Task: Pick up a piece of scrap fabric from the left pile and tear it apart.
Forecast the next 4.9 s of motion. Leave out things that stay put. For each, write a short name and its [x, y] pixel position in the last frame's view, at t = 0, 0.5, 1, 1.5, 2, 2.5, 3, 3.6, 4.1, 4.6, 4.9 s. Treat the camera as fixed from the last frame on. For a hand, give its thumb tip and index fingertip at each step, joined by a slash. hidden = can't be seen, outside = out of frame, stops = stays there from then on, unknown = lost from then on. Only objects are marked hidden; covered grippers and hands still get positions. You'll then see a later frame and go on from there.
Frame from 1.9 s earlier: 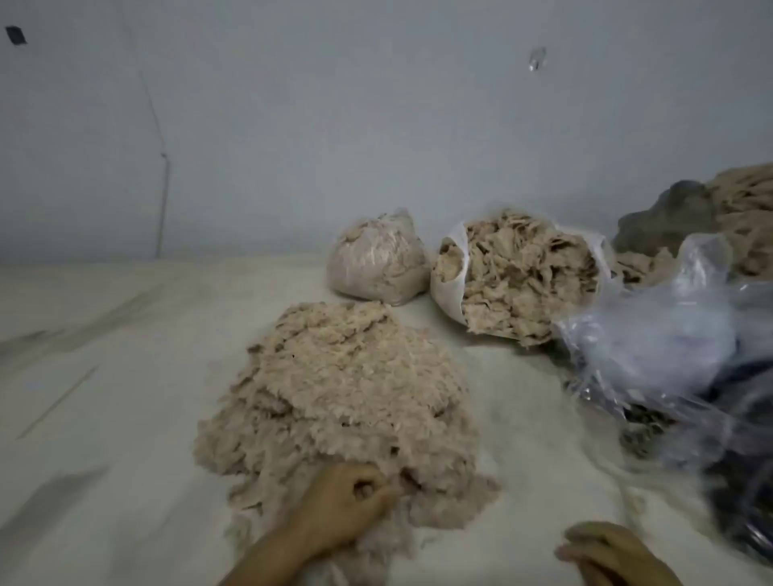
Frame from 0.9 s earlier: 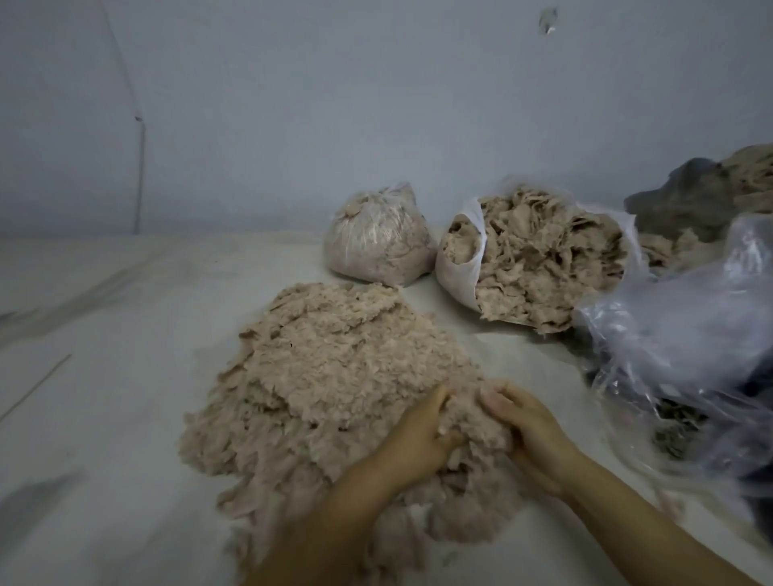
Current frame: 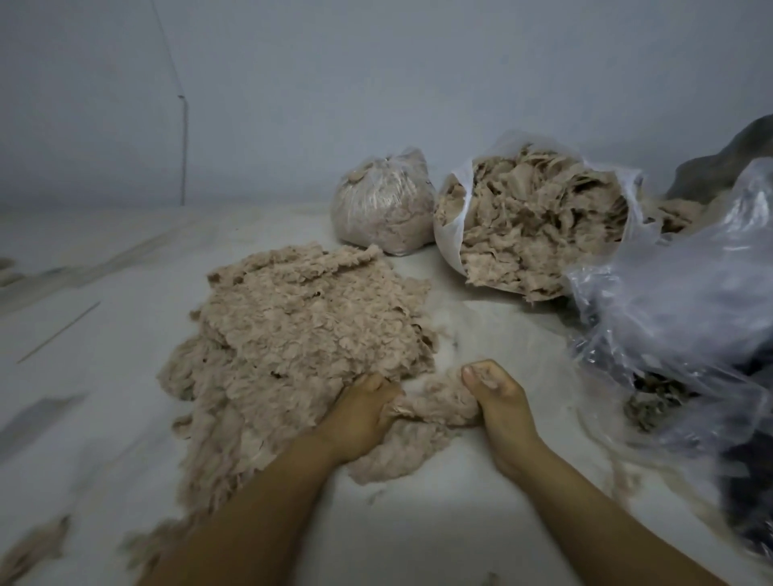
beige furry fabric scrap: [440, 399] [420, 396] [443, 343] [464, 387] [450, 356] [420, 345] stops
beige furry fabric scrap: hidden [374, 389] [376, 388] [379, 388] [381, 387] [382, 378] [400, 389] [388, 379] [394, 393] [408, 385] [416, 394]
left hand: [392, 406]/[396, 393] [378, 399]/[379, 386] [441, 346]/[442, 344] [467, 385]/[481, 368] [396, 399]/[405, 368] [389, 366]/[371, 387] [405, 372]/[401, 395] [383, 356]/[382, 364] [399, 363]/[399, 377] [414, 395]/[398, 407] [405, 388]/[399, 399]
right hand: [461, 369]/[460, 383] [461, 367]/[456, 374] [478, 348]/[493, 340] [489, 393]/[483, 368] [458, 396]/[463, 367] [418, 364]/[421, 380] [432, 378]/[425, 379] [422, 394]/[413, 378] [414, 379]/[414, 377] [425, 375]/[418, 371] [439, 374]/[437, 371]

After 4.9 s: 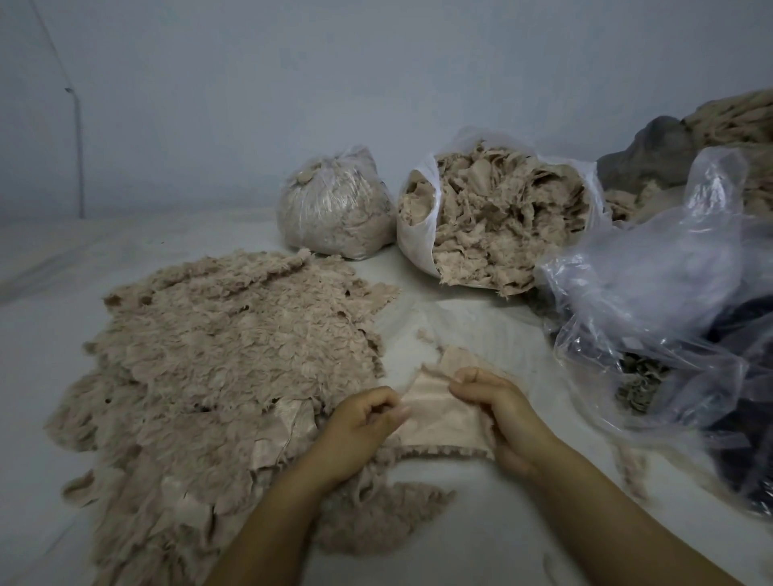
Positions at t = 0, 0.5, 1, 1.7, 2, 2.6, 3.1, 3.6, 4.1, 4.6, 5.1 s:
beige furry fabric scrap: [440, 417] [468, 403] [486, 369] [501, 379] stops
beige furry fabric scrap: hidden hidden hidden [402, 427] [403, 429] [395, 421] [439, 402] [418, 412] [411, 426] [424, 416] [417, 427]
left hand: [407, 406]/[404, 421] [404, 394]/[408, 401] [383, 338]/[390, 338] [402, 377]/[406, 402] [389, 385]/[390, 407] [377, 375]/[381, 395] [333, 353]/[347, 379] [420, 394]/[413, 393] [395, 377]/[404, 386] [403, 389]/[414, 388] [405, 381]/[418, 391]
right hand: [445, 386]/[440, 383] [481, 350]/[473, 361] [507, 324]/[504, 334] [397, 404]/[411, 408] [412, 389]/[422, 401] [403, 400]/[427, 412] [440, 366]/[427, 376] [424, 379]/[424, 389] [419, 387]/[417, 400] [430, 378]/[430, 381] [424, 378]/[411, 395]

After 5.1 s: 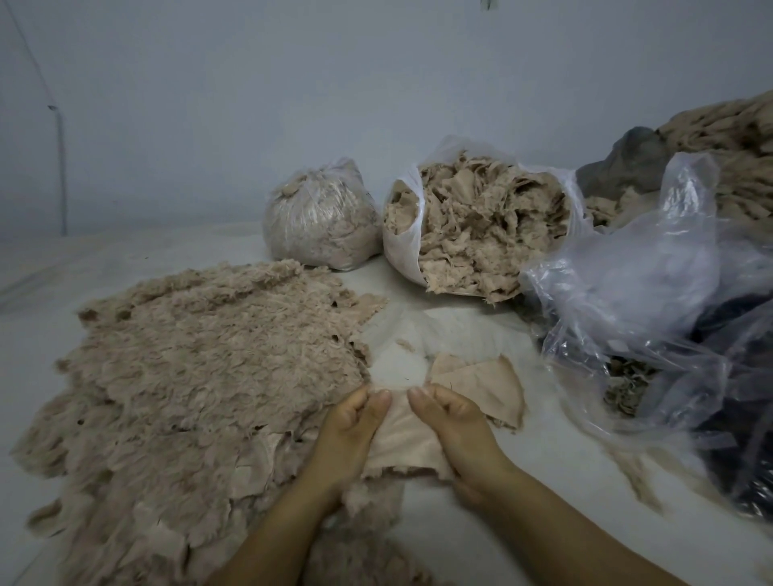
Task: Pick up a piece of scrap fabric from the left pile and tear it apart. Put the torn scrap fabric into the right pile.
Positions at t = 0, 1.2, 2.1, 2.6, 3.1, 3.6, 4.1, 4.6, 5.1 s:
beige furry fabric scrap: [402, 437] [475, 429] [481, 381] stops
beige furry fabric scrap: hidden hidden [357, 478] [377, 436] [369, 399] [350, 422] [345, 406] [332, 399] [352, 432]
left hand: [390, 390]/[404, 401] [380, 361]/[388, 377] [361, 451]/[358, 462] [375, 488]/[361, 488] [383, 406]/[365, 409] [368, 395]/[369, 407] [354, 382]/[366, 377] [360, 384]/[359, 372] [386, 387]/[385, 397]
right hand: [410, 386]/[398, 405] [447, 395]/[438, 403] [382, 470]/[389, 460] [428, 404]/[425, 403] [395, 433]/[411, 391] [405, 430]/[400, 412] [381, 442]/[381, 408] [370, 434]/[375, 455] [371, 408]/[390, 411]

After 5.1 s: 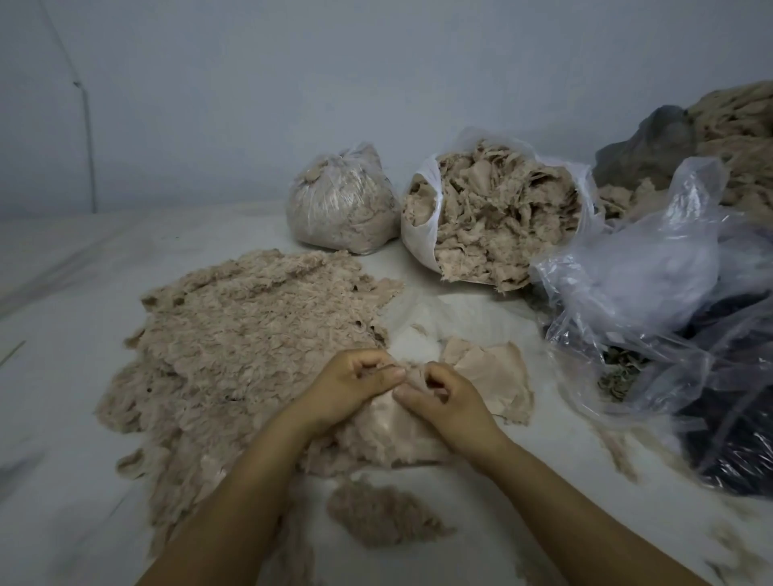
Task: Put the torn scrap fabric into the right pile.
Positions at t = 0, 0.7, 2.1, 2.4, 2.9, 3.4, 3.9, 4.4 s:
beige furry fabric scrap: [399, 423] [452, 384] [479, 362] stops
beige furry fabric scrap: hidden [354, 402] [387, 441] [394, 411] [401, 405] [437, 393] [420, 421] [423, 426]
beige furry fabric scrap: hidden hidden hidden hidden hidden [380, 419] [384, 444] [384, 444]
left hand: [405, 372]/[405, 380] [361, 352]/[359, 367] [384, 457]/[377, 442] [391, 411]/[361, 411] [398, 416]/[393, 386] [401, 363]/[401, 385] [426, 375]/[431, 375] [425, 356]/[427, 380]
right hand: [393, 388]/[408, 392] [461, 348]/[443, 355] [389, 422]/[401, 413] [413, 373]/[417, 385] [412, 373]/[402, 376] [436, 365]/[434, 346] [412, 387]/[425, 368] [404, 393]/[410, 410]

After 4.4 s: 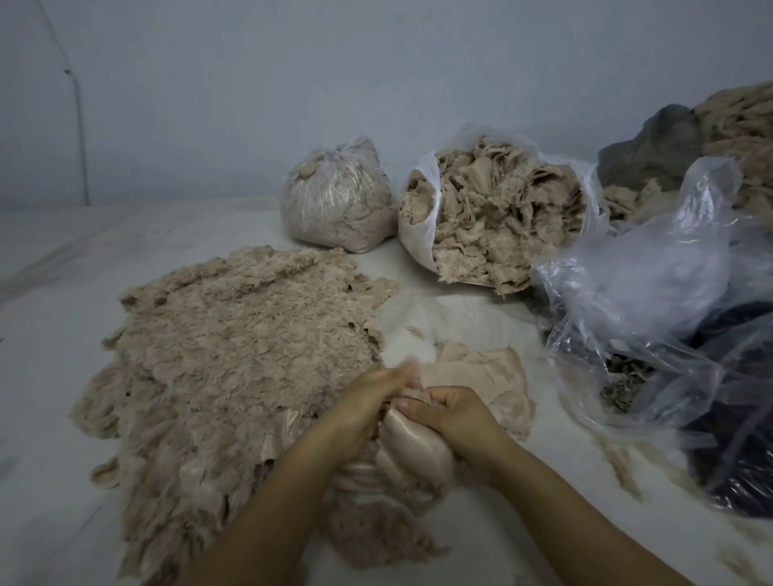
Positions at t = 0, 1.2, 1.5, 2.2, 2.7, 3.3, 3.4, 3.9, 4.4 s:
beige furry fabric scrap: [414, 445] [435, 382] [453, 382] [454, 388] [484, 383] [484, 383] [484, 383] [484, 383] hidden
beige furry fabric scrap: [362, 478] [362, 478] [362, 478] [362, 461] [372, 439] [449, 445] [439, 447] [421, 441] [480, 388]
beige furry fabric scrap: hidden hidden hidden hidden hidden [350, 410] [363, 453] [358, 402] [361, 395]
left hand: [420, 363]/[422, 389] [403, 353]/[388, 388] [414, 355]/[410, 384] [384, 396]/[374, 403] [371, 408]/[371, 420] [349, 373]/[345, 402] [395, 375]/[398, 382] [348, 351]/[357, 375] [355, 336]/[369, 338]
right hand: [397, 402]/[403, 419] [463, 340]/[463, 376] [482, 341]/[481, 369] [460, 360]/[476, 338] [395, 392]/[406, 405] [421, 381]/[414, 404] [414, 369]/[397, 404] [408, 406]/[406, 426] [429, 410]/[416, 450]

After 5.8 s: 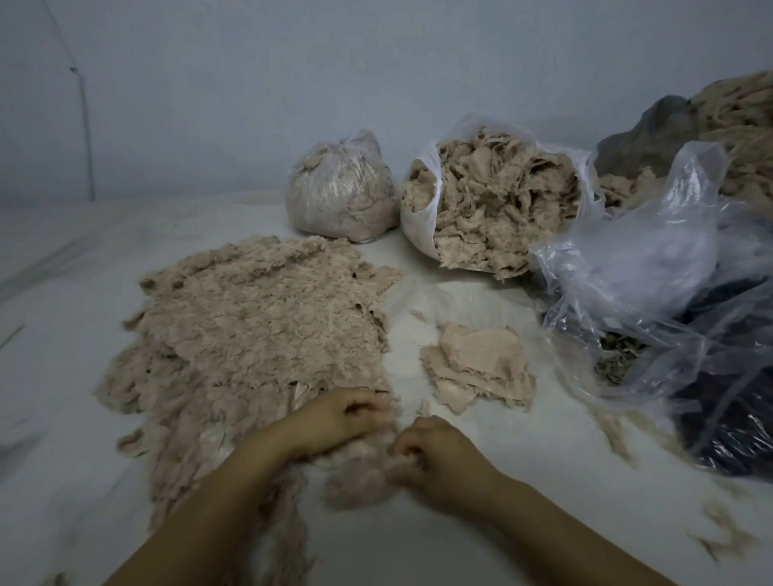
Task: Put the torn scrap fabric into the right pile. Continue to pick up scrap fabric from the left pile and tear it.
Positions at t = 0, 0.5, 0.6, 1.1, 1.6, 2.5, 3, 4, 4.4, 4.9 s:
beige furry fabric scrap: [365, 471] [407, 440] [407, 440] [415, 415] [389, 402] [371, 408] [392, 406] [409, 423] [429, 363] [474, 366]
left hand: [392, 422]/[392, 420] [402, 431]/[407, 416] [402, 428]/[399, 422] [412, 403]/[412, 404] [354, 410]/[366, 396] [365, 391]/[377, 386] [392, 396]/[403, 407] [371, 386]/[381, 378] [365, 337]/[367, 325] [306, 425]/[322, 408]
right hand: [384, 468]/[393, 455] [410, 433]/[423, 426] [432, 433]/[424, 430] [396, 438]/[412, 421] [426, 402]/[424, 411] [379, 442]/[398, 421] [376, 416]/[402, 392] [449, 378]/[442, 405] [485, 317]/[481, 346] [368, 435]/[356, 420]

